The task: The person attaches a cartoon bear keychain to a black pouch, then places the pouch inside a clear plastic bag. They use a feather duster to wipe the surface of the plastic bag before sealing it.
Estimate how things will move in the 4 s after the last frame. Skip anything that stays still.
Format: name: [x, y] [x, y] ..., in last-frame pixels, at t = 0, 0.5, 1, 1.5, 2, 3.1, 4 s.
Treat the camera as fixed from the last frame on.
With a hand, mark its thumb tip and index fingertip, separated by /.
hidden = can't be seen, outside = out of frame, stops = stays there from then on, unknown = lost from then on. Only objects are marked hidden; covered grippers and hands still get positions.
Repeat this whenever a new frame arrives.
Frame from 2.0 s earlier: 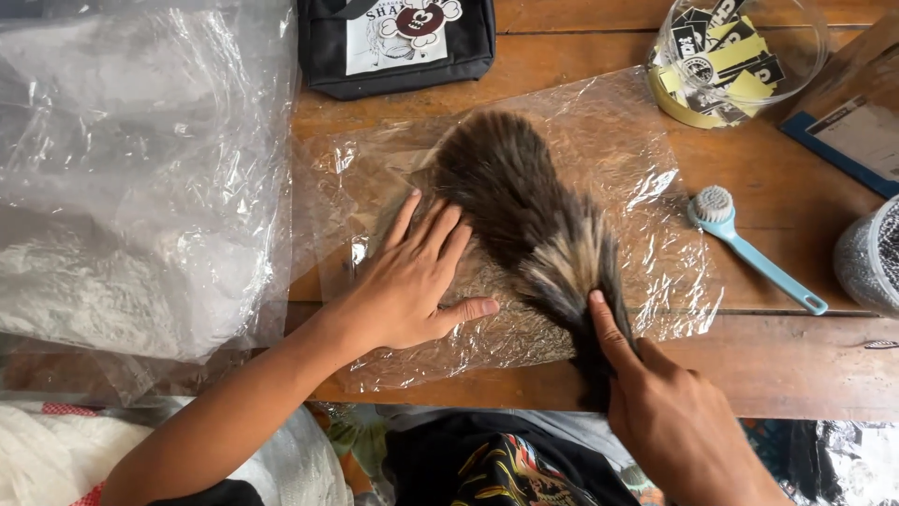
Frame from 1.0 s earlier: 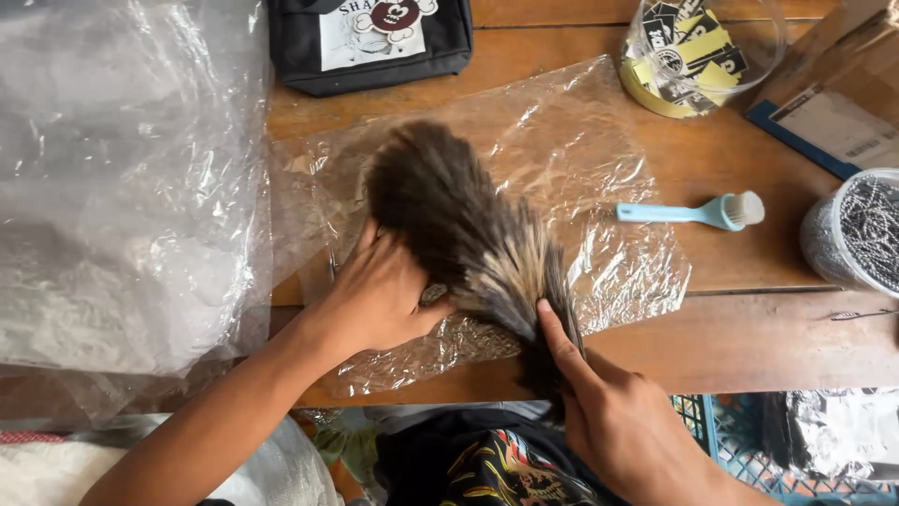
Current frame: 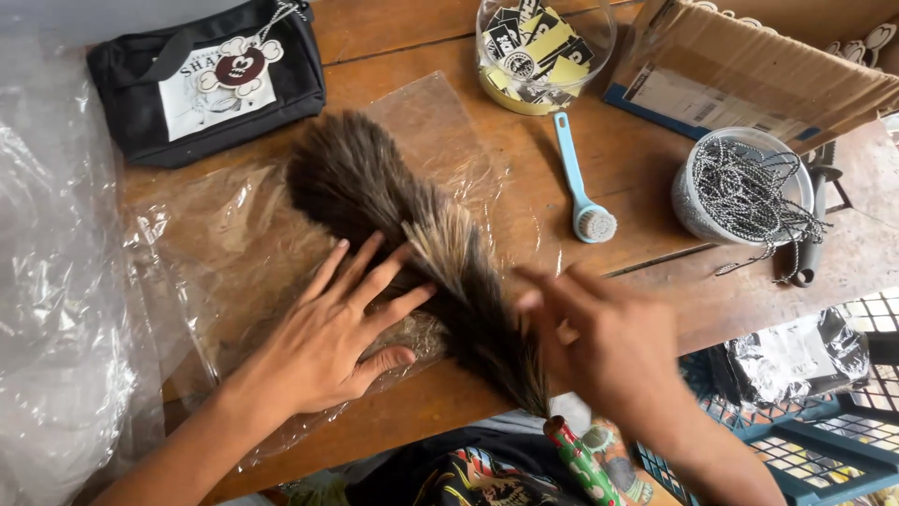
brown feather duster: [442, 260] [442, 260] [439, 262] [527, 208] [363, 325] [447, 292] [481, 279]
clear plastic bag: [337, 267] [348, 262] [338, 258] [334, 274] [329, 321] [364, 273] [365, 278]
small light blue brush: [577, 183] [588, 168] [559, 207] stops
left hand: [417, 357]/[436, 286] [417, 353]/[435, 287] [412, 357]/[430, 288] [411, 372]/[386, 294] [249, 380]/[218, 323] [318, 435]/[271, 314] [331, 455]/[249, 310]
right hand: [528, 296]/[515, 264] [574, 213]/[585, 182] [468, 386]/[476, 298] [576, 306]/[574, 243] [453, 405]/[412, 352] [524, 389]/[491, 328] [556, 388]/[525, 319]

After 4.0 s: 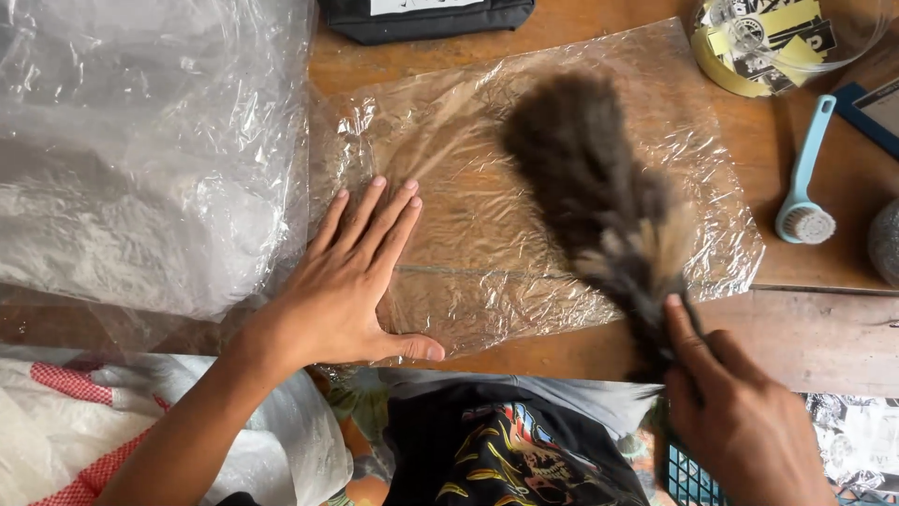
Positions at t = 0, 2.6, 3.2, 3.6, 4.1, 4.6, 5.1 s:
brown feather duster: [632, 246] [843, 203] [560, 272] [631, 224] [516, 237] [606, 176] [694, 151]
clear plastic bag: [534, 204] [560, 212] [550, 191] [537, 195] [540, 198] [520, 198] [511, 202]
left hand: [443, 359]/[417, 198] [354, 125]/[357, 146] [489, 304]/[453, 200] [483, 317]/[459, 214] [456, 298]/[433, 251] [461, 304]/[437, 212] [465, 301]/[443, 211]
right hand: [673, 377]/[667, 300] [831, 387]/[848, 317] [616, 382]/[590, 319] [682, 323]/[653, 255] [584, 349]/[560, 284] [653, 278]/[634, 210] [709, 261]/[700, 203]

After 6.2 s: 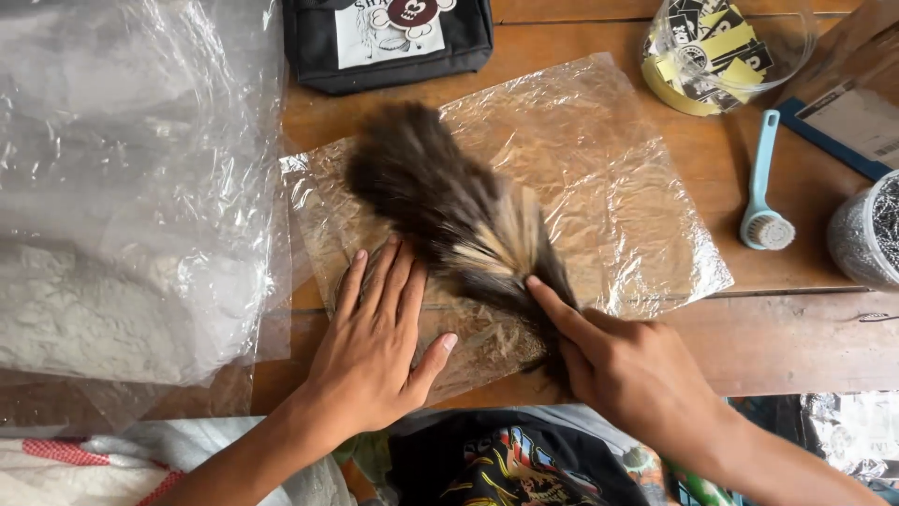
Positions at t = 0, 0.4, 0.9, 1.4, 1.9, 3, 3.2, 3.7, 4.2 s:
brown feather duster: [492, 246] [616, 178] [522, 285] [666, 203] [758, 196] outside outside outside outside
clear plastic bag: [506, 232] [503, 239] [516, 224] [486, 243] [483, 242] [590, 163] stops
left hand: [454, 339]/[423, 254] [447, 341]/[421, 255] [447, 341]/[420, 269] [476, 386]/[450, 261] [471, 374]/[458, 276] outside outside outside [847, 350]/[807, 313]
right hand: [565, 342]/[536, 281] [667, 272]/[644, 214] [602, 375]/[570, 329] [713, 303]/[689, 248] [766, 318]/[787, 257] outside outside outside outside

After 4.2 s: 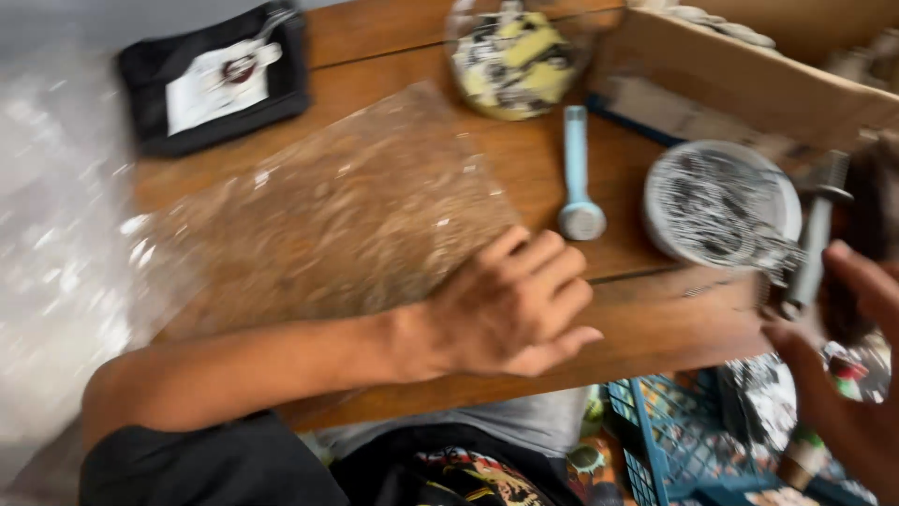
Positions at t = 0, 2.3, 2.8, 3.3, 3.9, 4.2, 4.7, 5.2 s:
clear plastic bag: [337, 232] [294, 238] [303, 246] [288, 291] [342, 280] [318, 287] [317, 267] [346, 256]
left hand: [599, 335]/[563, 304] outside [154, 354]/[192, 342] outside [346, 463]/[345, 380] [344, 397]/[348, 310] [357, 408]/[356, 343] [383, 408]/[353, 393]
right hand: [777, 334]/[833, 254] [564, 85]/[558, 99] unknown

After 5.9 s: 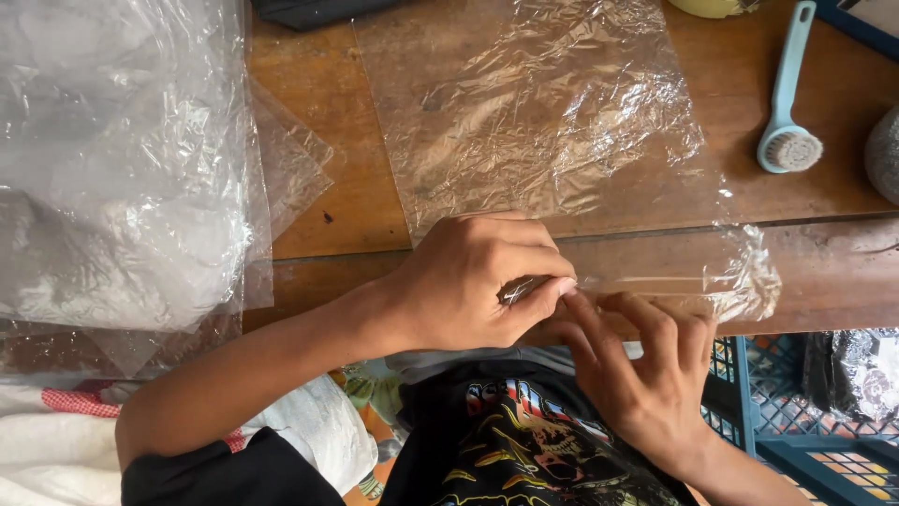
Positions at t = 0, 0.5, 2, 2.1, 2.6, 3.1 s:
clear plastic bag: [555, 148] [557, 160] [599, 143] [601, 135] [622, 106] [628, 150]
left hand: [567, 281]/[562, 288] [567, 206]/[561, 217] [701, 361]/[681, 344] [726, 360]/[703, 336] [709, 394]/[690, 289] [426, 48]/[408, 50]
right hand: [560, 321]/[568, 297] [563, 375]/[566, 339] [488, 122]/[533, 16] [508, 107]/[562, 7] outside [504, 77]/[560, 8]

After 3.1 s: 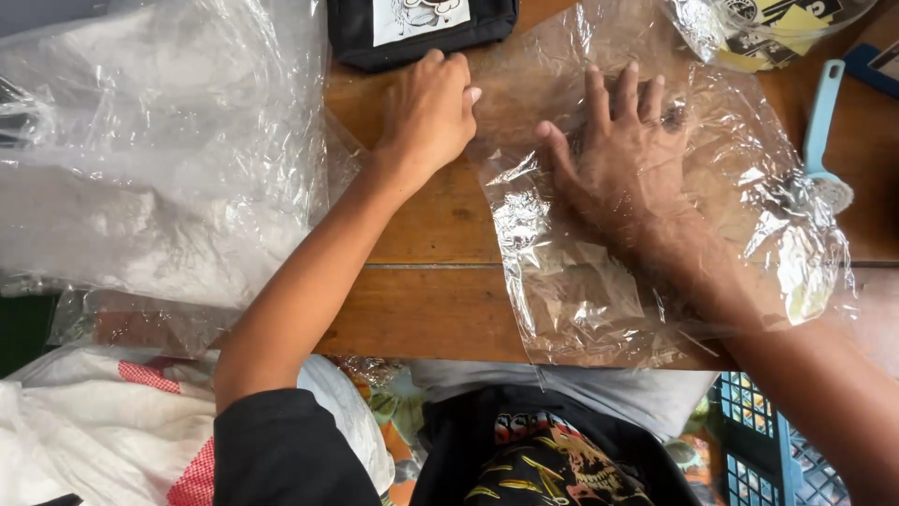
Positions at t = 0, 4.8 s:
clear plastic bag: [653, 190] [560, 78]
left hand: [474, 93]/[458, 95] [589, 188]/[595, 185]

